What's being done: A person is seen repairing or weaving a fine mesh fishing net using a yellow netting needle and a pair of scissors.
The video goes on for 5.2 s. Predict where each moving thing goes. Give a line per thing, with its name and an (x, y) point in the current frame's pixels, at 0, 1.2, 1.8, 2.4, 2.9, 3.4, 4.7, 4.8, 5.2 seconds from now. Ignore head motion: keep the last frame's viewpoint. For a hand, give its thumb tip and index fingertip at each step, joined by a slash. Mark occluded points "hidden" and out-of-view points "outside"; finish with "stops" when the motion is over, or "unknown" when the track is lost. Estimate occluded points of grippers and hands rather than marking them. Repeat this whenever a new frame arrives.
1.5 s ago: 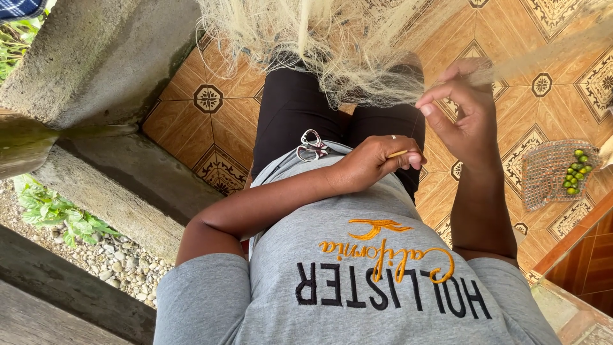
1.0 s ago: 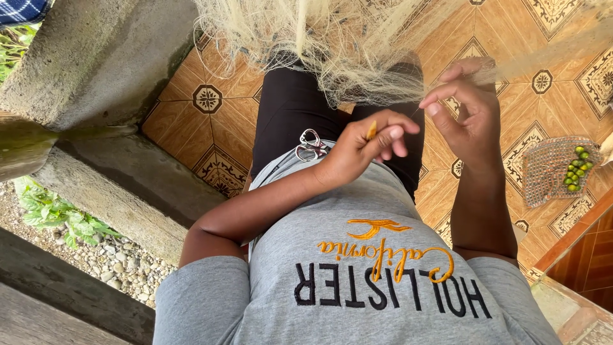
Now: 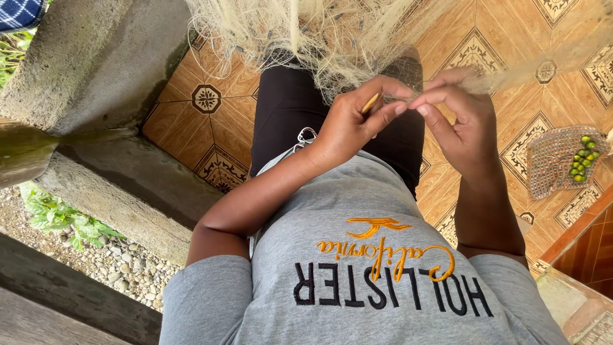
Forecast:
fine mesh fishing net: (321, 38) (323, 34) (330, 4) (328, 16) (329, 24) (330, 29) (328, 2) (324, 3) (323, 17)
yellow netting needle: (368, 105) (371, 104) (365, 93) (394, 142) (398, 152) (365, 137) (362, 68) (357, 62) (337, 60)
left hand: (403, 106)/(410, 94) (393, 106)/(395, 107) (401, 107)/(401, 94) (418, 144)/(426, 137) (430, 146)/(444, 137) (393, 123)/(410, 119) (390, 66)/(386, 75) (383, 56)/(383, 76) (361, 48)/(358, 68)
right hand: (423, 105)/(413, 106) (405, 97)/(400, 102) (427, 99)/(418, 103) (445, 102)/(437, 106) (442, 109)/(434, 113) (452, 102)/(439, 105) (431, 81)/(418, 78) (431, 77)/(418, 72) (418, 75)/(419, 60)

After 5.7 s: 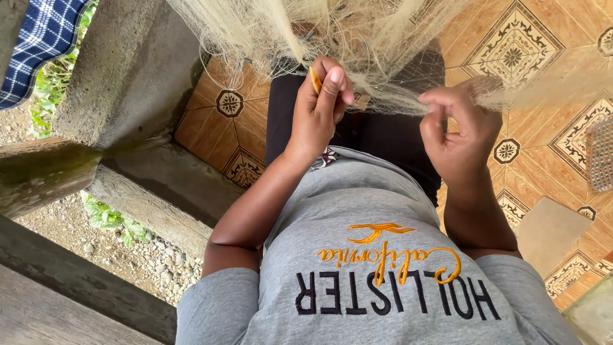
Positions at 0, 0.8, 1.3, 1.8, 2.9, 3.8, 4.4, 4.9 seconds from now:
fine mesh fishing net: (316, 40) (323, 38) (322, 46) (317, 49) (327, 50) stops
yellow netting needle: (315, 82) (337, 89) (343, 94) (336, 94) (322, 113) (378, 145) (397, 97) (387, 96)
left hand: (336, 72)/(341, 88) (366, 84)/(368, 72) (369, 84)/(366, 101) (361, 83)/(365, 95) (359, 99)/(349, 79) (409, 154)/(398, 165) (428, 96)/(409, 119) (423, 92)/(410, 118)
right hand: (443, 100)/(424, 100) (439, 100)/(425, 100) (443, 95)/(428, 81) (437, 93)/(425, 75) (449, 96)/(442, 72) (446, 93)/(445, 74) (453, 93)/(447, 71) (446, 95)/(445, 73)

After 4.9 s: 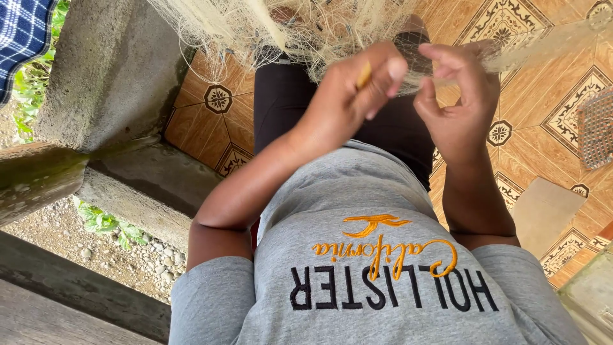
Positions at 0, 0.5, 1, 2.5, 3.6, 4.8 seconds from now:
fine mesh fishing net: (302, 29) (290, 38) (287, 42) (288, 31) stops
yellow netting needle: (363, 76) (369, 145) (367, 140) (331, 67) (308, 85) (313, 96)
left hand: (399, 68)/(390, 98) (418, 150)/(404, 145) (396, 130)/(395, 129) (357, 58)/(358, 72) (332, 68)/(334, 83) (360, 94)/(360, 96)
right hand: (429, 75)/(425, 51) (431, 56)/(429, 51) (438, 58)/(415, 71) (436, 63)/(424, 84) (421, 77)/(383, 66) (389, 90)/(382, 93)

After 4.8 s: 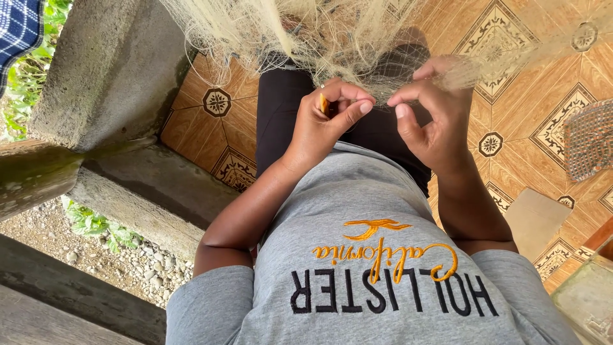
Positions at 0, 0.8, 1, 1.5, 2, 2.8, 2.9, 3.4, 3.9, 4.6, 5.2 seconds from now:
fine mesh fishing net: (311, 36) (311, 38) (313, 39) (313, 39) (313, 40) (298, 22) (296, 23) (281, 15) (281, 15) (304, 33) (302, 9)
yellow netting needle: (324, 103) (328, 123) (329, 115) (323, 106) (328, 107) (282, 139) (289, 137) (308, 145) (325, 151) (273, 145) (253, 157)
left hand: (370, 104)/(370, 105) (373, 115)/(376, 110) (368, 111)/(370, 115) (361, 102)/(367, 103) (378, 111)/(377, 106) (297, 117)/(309, 102) (280, 108)/(286, 100) (304, 153)/(319, 156) (359, 164)/(364, 164) (305, 145)/(306, 149) (282, 162)/(297, 154)
right hand: (400, 101)/(392, 103) (399, 95)/(411, 110) (400, 89)/(411, 111) (394, 100)/(392, 99) (393, 103)/(389, 104) (434, 63)/(440, 73) (446, 58)/(452, 68) (501, 51)/(500, 29) (376, 127)/(349, 119) (380, 94)/(377, 87) (393, 106)/(389, 99)

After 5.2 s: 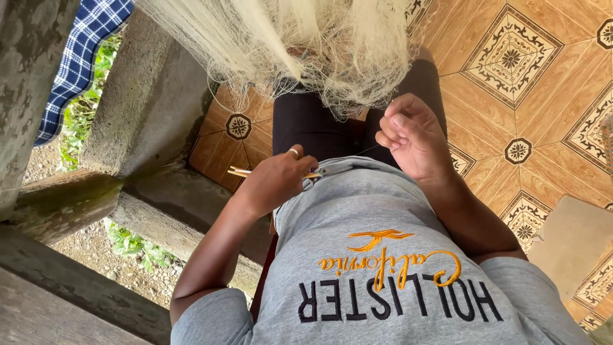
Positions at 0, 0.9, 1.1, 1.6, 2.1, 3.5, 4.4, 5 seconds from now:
fine mesh fishing net: (297, 46) (295, 20) (293, 14) (299, 29) (301, 40) (297, 53) (297, 48) (307, 58)
yellow netting needle: (268, 174) (314, 171) (318, 168) (325, 167) (323, 169) (320, 174) (323, 174) (288, 179)
metal scissors: (314, 175) (371, 169) (377, 163) (391, 163) (386, 164) (379, 168) (380, 167) (337, 189)
left hand: (295, 179)/(309, 170) (355, 186)/(359, 159) (358, 181)/(360, 153) (368, 180)/(372, 152) (361, 180)/(372, 155) (356, 181)/(372, 158) (360, 183)/(372, 159) (322, 198)/(319, 200)
right hand: (393, 120)/(390, 114) (411, 131)/(406, 122) (409, 136)/(404, 124) (413, 145)/(407, 123) (411, 148)/(403, 118) (396, 155)/(386, 146) (385, 155)/(381, 149) (398, 124)/(392, 125)

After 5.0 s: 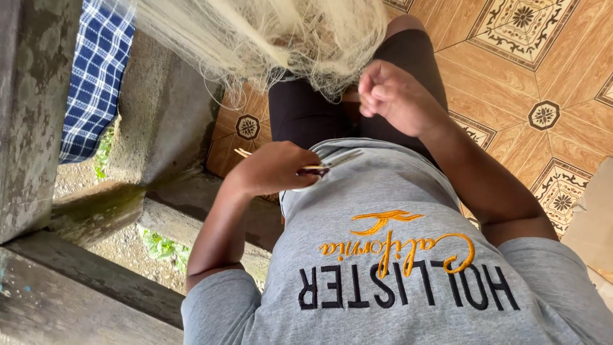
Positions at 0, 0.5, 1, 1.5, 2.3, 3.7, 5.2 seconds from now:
fine mesh fishing net: (273, 40) (269, 46) (276, 37) (256, 47) (255, 40) (264, 45) outside
yellow netting needle: (278, 163) (288, 157) (299, 151) (278, 106) (275, 107) (262, 111) (294, 119)
metal scissors: (326, 167) (327, 156) (341, 145) (319, 148) stops
left hand: (312, 177)/(311, 180) (330, 157)/(320, 152) (340, 154)/(338, 145) (299, 96)/(296, 95) (284, 91)/(296, 95) (286, 102)/(278, 86) (311, 103)/(317, 111)
right hand: (373, 93)/(367, 94) (346, 91)/(343, 96) (369, 86)/(362, 84) (361, 102)/(352, 100) (331, 60)/outside (387, 46)/(396, 36) (382, 68)/(394, 18)

